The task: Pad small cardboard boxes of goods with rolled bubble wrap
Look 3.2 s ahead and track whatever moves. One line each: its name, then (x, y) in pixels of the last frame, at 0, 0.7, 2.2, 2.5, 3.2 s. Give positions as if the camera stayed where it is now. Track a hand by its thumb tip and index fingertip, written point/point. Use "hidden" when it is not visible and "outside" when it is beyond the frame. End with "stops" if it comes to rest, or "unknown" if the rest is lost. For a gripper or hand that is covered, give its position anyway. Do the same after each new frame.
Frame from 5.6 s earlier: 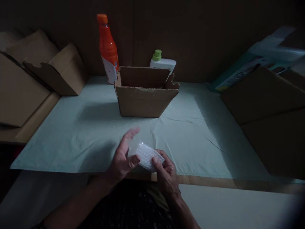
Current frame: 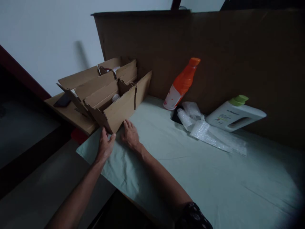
left hand: (115, 134)/(107, 125) (135, 155)/(126, 140) (187, 169)/(186, 156) (192, 174)/(187, 152) (209, 226)/(206, 183)
right hand: (122, 134)/(124, 121) (126, 173)/(127, 161) unknown

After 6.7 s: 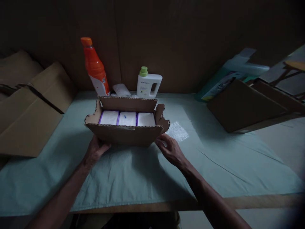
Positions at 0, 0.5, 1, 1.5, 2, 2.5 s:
cardboard box of white and purple packs: (127, 123) (131, 137) (131, 137) (138, 124) stops
long bubble wrap sheet: (176, 132) (181, 158) (151, 185) (151, 185) (153, 187) (137, 179)
left hand: (112, 141)/(106, 129) (105, 162)/(100, 148) (100, 165)/(93, 147) (114, 147)/(108, 127) (126, 183)/(126, 186) (110, 171)/(108, 155)
right hand: (160, 141)/(157, 143) (187, 170)/(183, 170) (156, 187)/(157, 167) (155, 149)/(157, 136) (174, 163)/(176, 162) (159, 168)/(160, 154)

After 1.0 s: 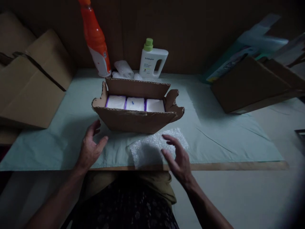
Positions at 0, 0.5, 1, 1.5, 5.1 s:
cardboard box of white and purple packs: (136, 109) (142, 99) (141, 99) (141, 99) (158, 96)
long bubble wrap sheet: (155, 149) (155, 149) (155, 150) (141, 143) (153, 88)
left hand: (108, 135)/(100, 120) (120, 120)/(113, 102) (131, 150)/(131, 152) (117, 140)/(114, 127) (139, 112)/(128, 94)
right hand: (157, 150)/(159, 135) (158, 122)/(160, 111) (173, 136)/(175, 136) (160, 139)/(161, 128) (163, 110)/(166, 107)

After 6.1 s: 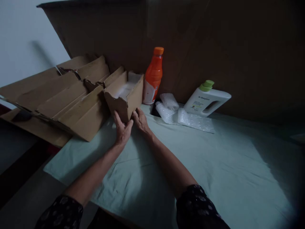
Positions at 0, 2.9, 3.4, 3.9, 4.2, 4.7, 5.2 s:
cardboard box of red packets: hidden (184, 164) (177, 162) (171, 160) (190, 164) (181, 150) (181, 150)
bubble wrap strip: (193, 120) (193, 120) (195, 124) (270, 189) (270, 189) (272, 192) (251, 188)
right hand: (132, 111)/(134, 107) (217, 214)/(210, 202) (206, 133)/(202, 131) (293, 221)/(295, 202) (205, 205)/(208, 179) (237, 173)/(237, 167) (231, 191)/(226, 190)

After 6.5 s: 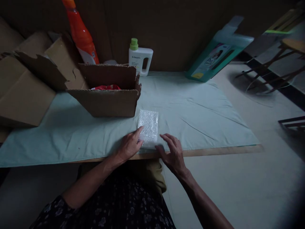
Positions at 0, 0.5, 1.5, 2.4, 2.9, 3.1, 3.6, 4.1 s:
cardboard box of red packets: (109, 93) (109, 93) (109, 93) (109, 93) (109, 93) (109, 93) (132, 81) (47, 99)
bubble wrap strip: (148, 129) (146, 133) (137, 136) (135, 74) (128, 84) (125, 88) stops
left hand: (141, 140)/(144, 126) (139, 142)/(143, 134) (133, 141)/(126, 129) (92, 98)/(89, 82) (90, 100)/(91, 87) (89, 108)/(71, 91) (107, 107)/(97, 90) (56, 128)/(37, 122)
right hand: (156, 144)/(156, 135) (154, 143)/(150, 141) (147, 141)/(144, 138) (140, 72)/(140, 70) (125, 84)/(126, 83) (149, 79)/(150, 80) (144, 97)/(149, 98) (81, 95)/(79, 90)

